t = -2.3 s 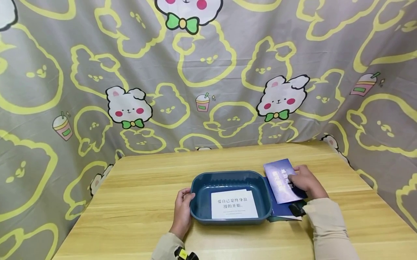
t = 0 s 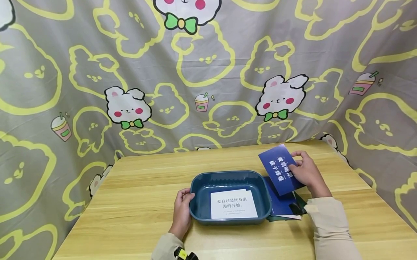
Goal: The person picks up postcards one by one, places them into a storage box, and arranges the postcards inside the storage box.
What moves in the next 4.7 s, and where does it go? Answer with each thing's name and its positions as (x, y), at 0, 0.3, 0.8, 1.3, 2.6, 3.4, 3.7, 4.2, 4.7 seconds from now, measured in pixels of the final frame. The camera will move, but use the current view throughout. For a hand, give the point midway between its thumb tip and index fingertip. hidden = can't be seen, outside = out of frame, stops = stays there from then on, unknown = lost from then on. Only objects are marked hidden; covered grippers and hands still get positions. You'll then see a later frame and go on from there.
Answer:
blue postcard with large white characters: (283, 170) (282, 169) (281, 168) (278, 168) (264, 171) (258, 173) (253, 176) (248, 180) (244, 186)
right hand: (292, 160) (292, 159) (292, 157) (289, 156) (273, 157) (266, 160) (260, 163) (254, 167) (247, 173)

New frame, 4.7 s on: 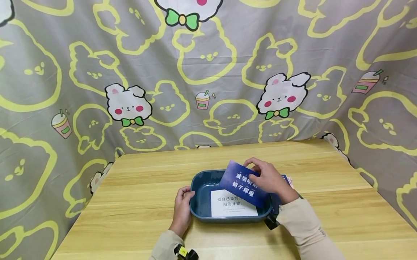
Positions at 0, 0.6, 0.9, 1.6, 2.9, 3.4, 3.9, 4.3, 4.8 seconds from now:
blue postcard with large white characters: (244, 184) (240, 194) (239, 197) (238, 199) (236, 205) stops
blue postcard with small white text: (285, 181) (285, 181) (285, 181) (285, 181) (285, 181) (285, 181) (285, 181) (283, 195) (285, 196)
right hand: (248, 172) (240, 183) (237, 187) (236, 189) (235, 192) (238, 182) (265, 163) (288, 180) (290, 190)

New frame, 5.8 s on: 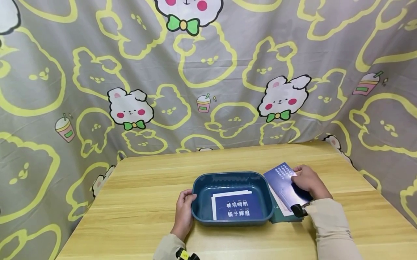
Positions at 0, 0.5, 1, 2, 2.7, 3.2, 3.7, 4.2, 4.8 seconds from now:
blue postcard with small white text: (287, 187) (287, 183) (286, 181) (285, 178) (284, 175) (282, 173) (280, 172) (278, 172) (276, 171)
right hand: (296, 176) (295, 173) (295, 170) (295, 166) (294, 163) (292, 160) (290, 159) (288, 158) (287, 157)

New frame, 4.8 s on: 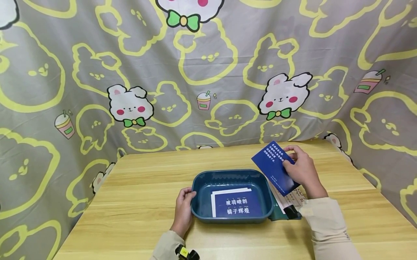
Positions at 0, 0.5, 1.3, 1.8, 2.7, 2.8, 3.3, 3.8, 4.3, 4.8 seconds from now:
blue postcard with small white text: (276, 168) (273, 168) (266, 170) (262, 170) (251, 172) (250, 172) (246, 177) (243, 181) (241, 186) (240, 192)
right hand: (287, 155) (283, 155) (275, 156) (272, 156) (260, 159) (259, 160) (253, 164) (248, 169) (245, 173) (241, 179)

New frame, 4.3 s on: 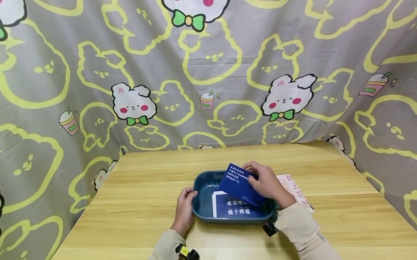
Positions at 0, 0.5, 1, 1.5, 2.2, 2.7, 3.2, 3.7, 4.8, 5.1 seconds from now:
blue postcard with small white text: (242, 187) (241, 192) (241, 199) (241, 201) (241, 202) (238, 205) stops
right hand: (246, 174) (243, 180) (239, 187) (238, 191) (241, 193) (240, 189) (259, 167) (282, 170) (297, 190) (299, 184)

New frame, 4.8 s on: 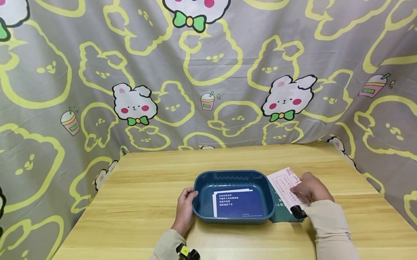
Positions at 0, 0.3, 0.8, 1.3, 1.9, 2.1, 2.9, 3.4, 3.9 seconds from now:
pink postcard with red text: (289, 190) (290, 186) (289, 178) (286, 174) (282, 171) (281, 171) (279, 168) stops
right hand: (297, 190) (299, 184) (302, 173) (300, 169) (295, 166) (294, 165) (293, 161) (292, 160) (289, 159)

